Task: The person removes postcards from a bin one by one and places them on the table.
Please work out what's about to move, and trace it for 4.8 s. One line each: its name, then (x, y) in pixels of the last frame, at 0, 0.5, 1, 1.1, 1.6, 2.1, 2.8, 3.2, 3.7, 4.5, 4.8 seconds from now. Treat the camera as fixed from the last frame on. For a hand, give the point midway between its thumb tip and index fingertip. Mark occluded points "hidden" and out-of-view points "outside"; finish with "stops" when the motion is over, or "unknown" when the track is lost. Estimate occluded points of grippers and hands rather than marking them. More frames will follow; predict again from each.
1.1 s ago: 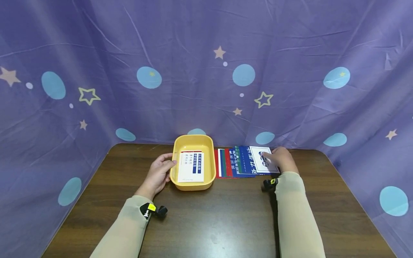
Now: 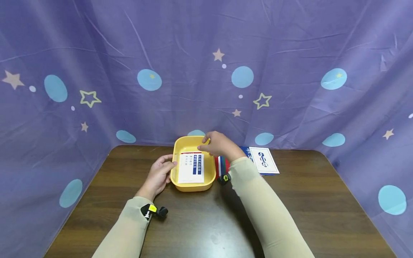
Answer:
white postcard with blue text bars: (192, 168) (192, 168) (191, 169) (191, 169) (196, 157) (225, 141) (265, 149) (270, 154) (268, 158) (265, 160) (265, 160)
right hand: (196, 147) (187, 154) (186, 164) (187, 164) (193, 149) (225, 133) (264, 142) (270, 148) (269, 150) (265, 157) (261, 149)

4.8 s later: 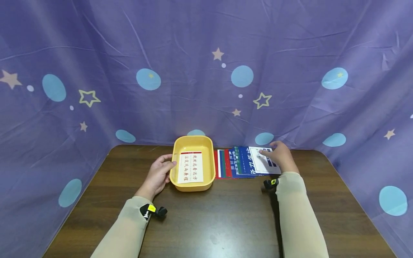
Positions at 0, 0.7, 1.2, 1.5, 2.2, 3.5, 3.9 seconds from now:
white postcard with red calligraphy: (191, 168) (191, 168) (191, 168) (191, 168) (190, 169) (194, 153) (219, 140)
right hand: (261, 149) (215, 146) (189, 150) (186, 152) (190, 165) (194, 145) (219, 132)

